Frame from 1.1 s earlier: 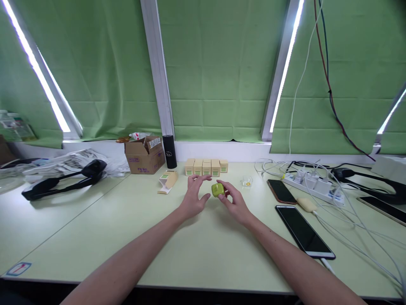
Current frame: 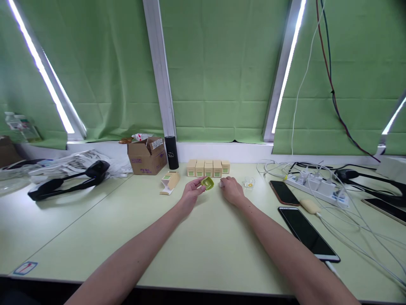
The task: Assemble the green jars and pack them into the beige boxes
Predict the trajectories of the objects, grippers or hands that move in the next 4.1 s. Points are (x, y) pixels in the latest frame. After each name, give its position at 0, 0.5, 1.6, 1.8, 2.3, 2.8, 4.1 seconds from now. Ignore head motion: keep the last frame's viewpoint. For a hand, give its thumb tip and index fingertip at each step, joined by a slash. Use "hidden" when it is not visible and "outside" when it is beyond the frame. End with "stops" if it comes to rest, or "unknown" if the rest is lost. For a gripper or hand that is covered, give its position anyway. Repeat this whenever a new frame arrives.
green jar lid: (207, 183) (209, 183) (214, 186) (214, 187) (215, 188) (216, 187) (214, 190)
left hand: (207, 187)/(207, 178) (207, 185)/(209, 179) (214, 187)/(214, 184) (215, 189)/(214, 183) (218, 191)/(215, 185) (219, 191)/(216, 184) (213, 196)/(219, 183)

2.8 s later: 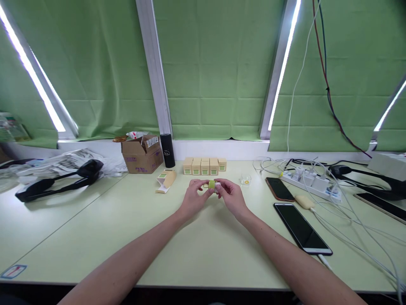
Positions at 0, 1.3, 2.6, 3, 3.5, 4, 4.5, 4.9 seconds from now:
right hand: (215, 184)/(213, 182) (213, 187)/(211, 185) (215, 186)/(214, 184) (215, 185)/(213, 183) (216, 185)/(213, 183) (217, 192)/(210, 185) stops

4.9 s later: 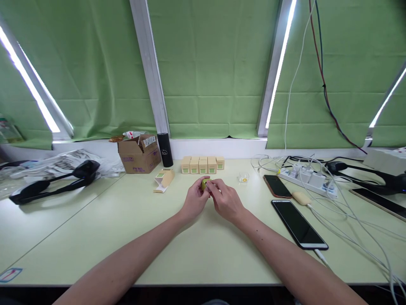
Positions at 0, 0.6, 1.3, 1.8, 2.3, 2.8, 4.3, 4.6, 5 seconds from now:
green jar lid: (204, 184) (204, 183) (205, 185) (207, 184) (208, 185) (211, 184) (197, 176) (196, 175) (198, 178)
white jar insert: hidden hidden (209, 187) (208, 185) (209, 185) (215, 186) (190, 180) (189, 180) (193, 179)
clear jar body: (243, 178) (243, 178) (243, 178) (243, 178) (243, 178) (243, 178) (217, 189) (210, 193) (209, 194)
left hand: (210, 187)/(210, 179) (211, 186)/(210, 176) (213, 186)/(214, 182) (212, 185)/(213, 180) (211, 184)/(214, 182) (203, 189)/(208, 176) (199, 177)/(195, 177) (198, 176)/(196, 178) (201, 177)/(199, 181)
right hand: (215, 191)/(204, 182) (214, 190)/(205, 179) (213, 191)/(206, 183) (212, 192)/(209, 179) (213, 192)/(210, 181) (214, 184)/(212, 187) (212, 201)/(213, 194) (211, 200)/(211, 184) (211, 199)/(210, 188)

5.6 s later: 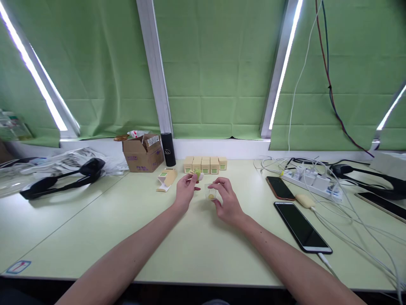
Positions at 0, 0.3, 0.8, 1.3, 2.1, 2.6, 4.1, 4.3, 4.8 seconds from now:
green jar lid: (197, 174) (198, 173) (202, 177) (208, 181) (211, 183) (215, 180) (214, 184) (217, 180) (220, 182)
white jar insert: (200, 176) (202, 175) (206, 181) (210, 185) hidden hidden hidden hidden hidden
clear jar body: (211, 193) (210, 189) (213, 187) (213, 189) (213, 189) (216, 186) (214, 189) (217, 187) (220, 188)
left hand: (198, 173)/(199, 177) (198, 173)/(199, 176) (200, 174)/(203, 180) (204, 176)/(207, 184) (209, 180)/(208, 186) (206, 181)/(205, 177) (214, 192)/(211, 184) (214, 193)/(211, 179) (202, 186)/(205, 191)
right hand: (216, 199)/(209, 188) (211, 196)/(213, 183) (218, 183)/(217, 184) (215, 187)/(214, 185) (214, 189)/(214, 185) (218, 185)/(220, 182) (213, 189)/(214, 178) (220, 182)/(219, 177) (227, 179)/(222, 179)

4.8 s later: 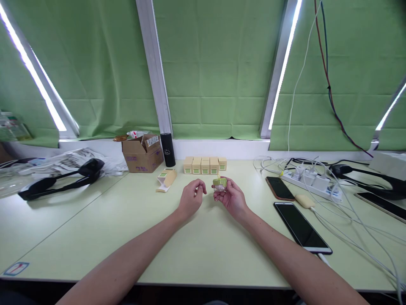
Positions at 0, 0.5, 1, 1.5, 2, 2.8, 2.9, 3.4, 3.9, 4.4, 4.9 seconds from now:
green jar lid: (219, 182) (215, 182) (212, 187) (208, 189) stops
clear jar body: (219, 188) (215, 189) (216, 189) (213, 190) (207, 197) stops
open beige box: (167, 180) (167, 180) (167, 180) (167, 180) (167, 180) (168, 176) (168, 175) (201, 167) (221, 174) (220, 176) (214, 186)
left hand: (202, 187)/(205, 192) (209, 185)/(208, 182) (214, 195)/(211, 182) (208, 196)/(213, 184) (209, 197)/(209, 184) (171, 178)/(159, 176) (171, 179)/(162, 179) (200, 178)/(195, 165) (212, 189)/(210, 173) (211, 188)/(209, 175) (202, 189)/(206, 186)
right hand: (227, 179)/(221, 179) (219, 185)/(219, 180) (213, 198)/(217, 179) (222, 193)/(223, 180) (222, 192)/(223, 181) (223, 189)/(224, 181) (223, 189)/(224, 181) (217, 185)/(218, 180) (222, 183)/(219, 177) (221, 185)/(221, 175) (220, 195)/(217, 188)

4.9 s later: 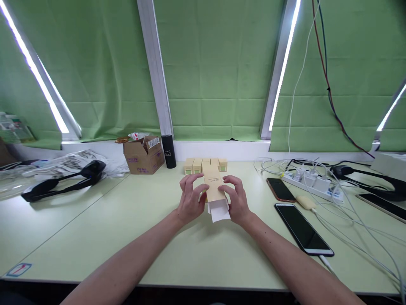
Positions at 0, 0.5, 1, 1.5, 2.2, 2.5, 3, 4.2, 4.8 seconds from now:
open beige box: (214, 187) (213, 187) (207, 174) (211, 177) (212, 181) stops
left hand: (203, 190)/(206, 187) (208, 193)/(206, 186) (206, 184)/(205, 175) (206, 181)/(202, 173) (211, 187)/(210, 178) (211, 187)/(211, 178) (213, 189)/(212, 180) (212, 190)/(211, 177) (210, 187)/(209, 178)
right hand: (221, 197)/(218, 189) (224, 193)/(221, 183) (224, 194)/(224, 176) (221, 198)/(214, 179) (218, 192)/(216, 177) (217, 190)/(217, 177) (217, 187)/(217, 179) (219, 187)/(217, 177) (218, 190)/(216, 178)

